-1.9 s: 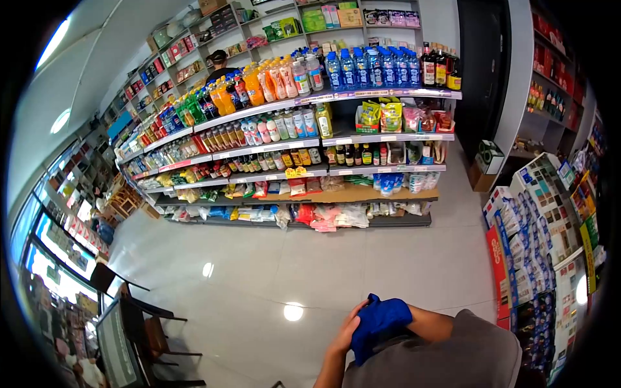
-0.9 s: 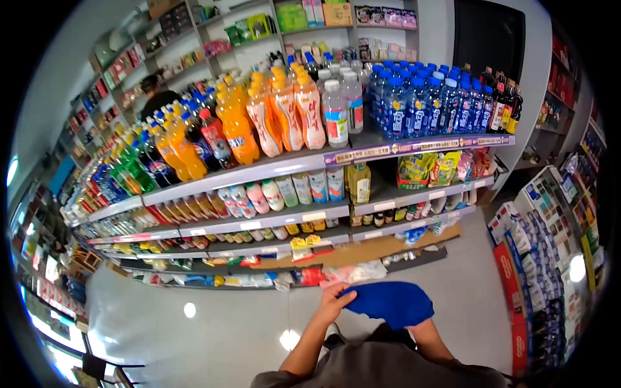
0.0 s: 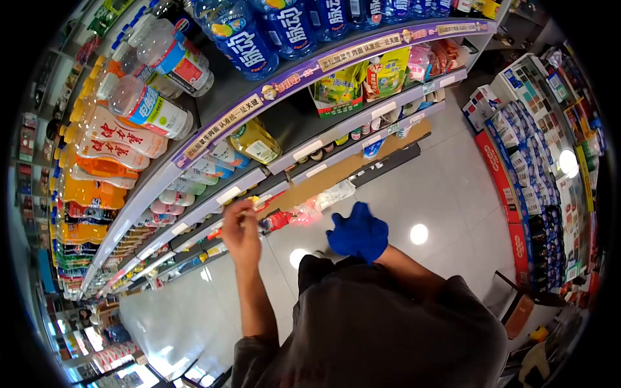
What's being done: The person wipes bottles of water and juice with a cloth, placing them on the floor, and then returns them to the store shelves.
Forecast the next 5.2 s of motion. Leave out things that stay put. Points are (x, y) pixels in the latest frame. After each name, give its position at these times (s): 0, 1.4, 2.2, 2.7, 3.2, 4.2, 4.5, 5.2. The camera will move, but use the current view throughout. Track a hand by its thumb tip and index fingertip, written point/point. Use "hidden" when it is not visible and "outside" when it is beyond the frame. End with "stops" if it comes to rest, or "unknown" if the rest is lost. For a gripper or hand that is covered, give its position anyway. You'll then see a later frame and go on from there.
blue cleaning cloth: (358, 235) (244, 257) (288, 251) (295, 245) (280, 254) (331, 272) (277, 307) (348, 297)
clear white-capped water bottle: (149, 108) (168, 207) (279, 271) (287, 258) (279, 260) (307, 269) (302, 301) (327, 260)
left hand: (251, 210)/(248, 204) (211, 250)/(142, 214) (260, 302)/(310, 278) (270, 283)/(303, 253) (275, 294)/(294, 257) (307, 289)/(299, 258) (282, 318)/(310, 296) (342, 292)/(310, 263)
right hand: (337, 232)/(345, 229) (200, 220)/(187, 172) (275, 226)/(250, 229) (279, 216)/(265, 223) (266, 253)/(248, 228) (310, 264)/(316, 245) (287, 293)/(263, 268) (308, 291)/(326, 235)

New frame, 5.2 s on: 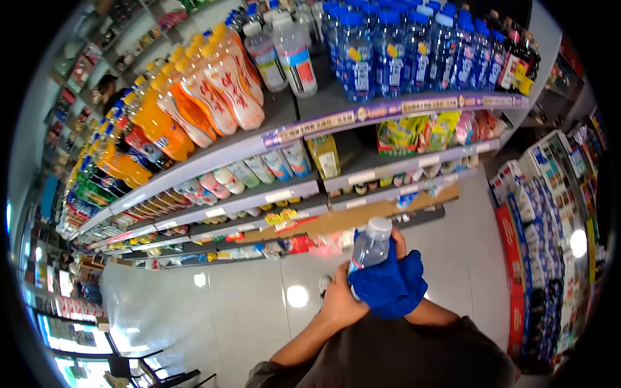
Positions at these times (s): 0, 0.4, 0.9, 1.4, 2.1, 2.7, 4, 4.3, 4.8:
blue cleaning cloth: (390, 283) (427, 264) (384, 288) (383, 299) (380, 295) (378, 299) (394, 288) (381, 289) (381, 288)
clear white-capped water bottle: (369, 257) (395, 282) (356, 240) (335, 272) (344, 299) (334, 294) (390, 270) (368, 259) (370, 247)
left hand: (372, 292)/(349, 260) (393, 307)/(406, 289) (342, 283)/(342, 247) (329, 252)/(321, 247) (323, 288)/(316, 282) (351, 284)/(341, 282) (372, 279)/(366, 268) (360, 266)/(357, 259) (367, 252)/(362, 247)
right hand: (355, 272)/(383, 224) (399, 265)/(390, 233) (347, 277)/(361, 240) (346, 299)/(352, 263) (341, 302)/(330, 286) (339, 296)/(333, 270) (384, 276)/(383, 273) (377, 285)/(374, 279) (380, 285)/(380, 284)

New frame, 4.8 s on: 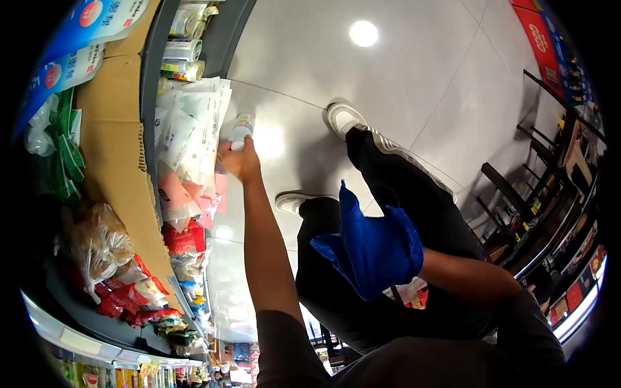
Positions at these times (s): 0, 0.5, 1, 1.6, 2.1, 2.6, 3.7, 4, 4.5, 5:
blue cleaning cloth: (372, 247) (378, 233) hidden hidden hidden hidden hidden hidden hidden hidden
left hand: (248, 138)/(232, 144) (258, 195)/(231, 181) unknown
right hand: (364, 248)/(359, 228) (339, 248)/(336, 240) unknown

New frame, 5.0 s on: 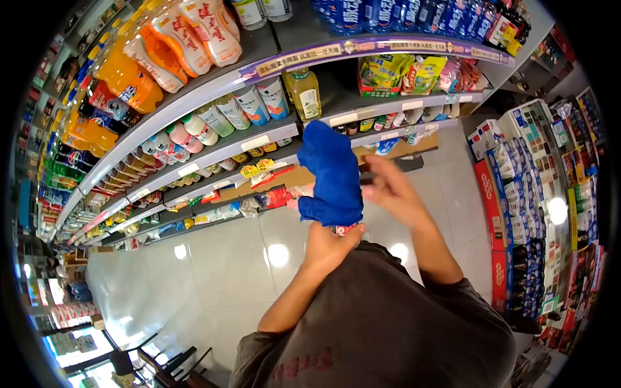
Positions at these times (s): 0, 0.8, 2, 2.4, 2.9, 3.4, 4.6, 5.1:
blue cleaning cloth: (332, 177) (385, 186) (362, 184) (351, 171) (342, 180) (362, 213) (353, 202) (367, 211)
clear white-capped water bottle: (340, 228) (363, 228) (347, 229) (353, 229) (348, 212) (353, 223) (346, 209) (350, 198)
left hand: (361, 229)/(354, 214) (376, 236)/(368, 228) (373, 233)/(352, 196) (353, 220)/(339, 184) (360, 231)/(331, 189) (353, 232)/(351, 217) (349, 213)/(343, 210) (339, 222)/(330, 213)
right hand: (363, 187)/(364, 159) (376, 180)/(382, 161) (347, 205)/(359, 155) (364, 176)/(364, 155) (359, 204)/(346, 191) (362, 223)/(359, 221) (349, 204)/(349, 207) (368, 211)/(366, 210)

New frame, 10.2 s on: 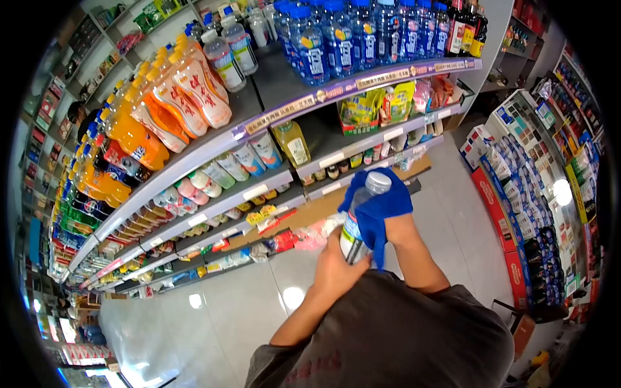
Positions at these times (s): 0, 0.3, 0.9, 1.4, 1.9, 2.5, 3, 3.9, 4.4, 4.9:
blue cleaning cloth: (384, 207) (394, 226) (378, 199) (370, 225) (365, 221) (358, 235) (355, 243) (364, 239) (360, 255) (359, 252)
clear white-capped water bottle: (360, 218) (369, 244) (350, 243) (363, 250) (348, 214) (348, 238) (327, 219) (351, 248) stops
left hand: (371, 256)/(341, 226) (356, 284)/(379, 250) (360, 274)/(339, 242) (355, 284)/(374, 257) (351, 254)/(323, 224) (333, 249)/(366, 249) (319, 238)/(326, 226) (362, 245)/(350, 231) (359, 256)/(351, 250) (356, 251)/(351, 253)
right hand: (362, 209)/(364, 185) (378, 196)/(361, 188) (365, 197)/(366, 194) (385, 196)/(366, 211) (333, 224)/(359, 172) (347, 225)/(338, 197) (332, 250)/(333, 211) (362, 243)/(358, 242) (360, 254)/(357, 252) (358, 251)/(355, 252)

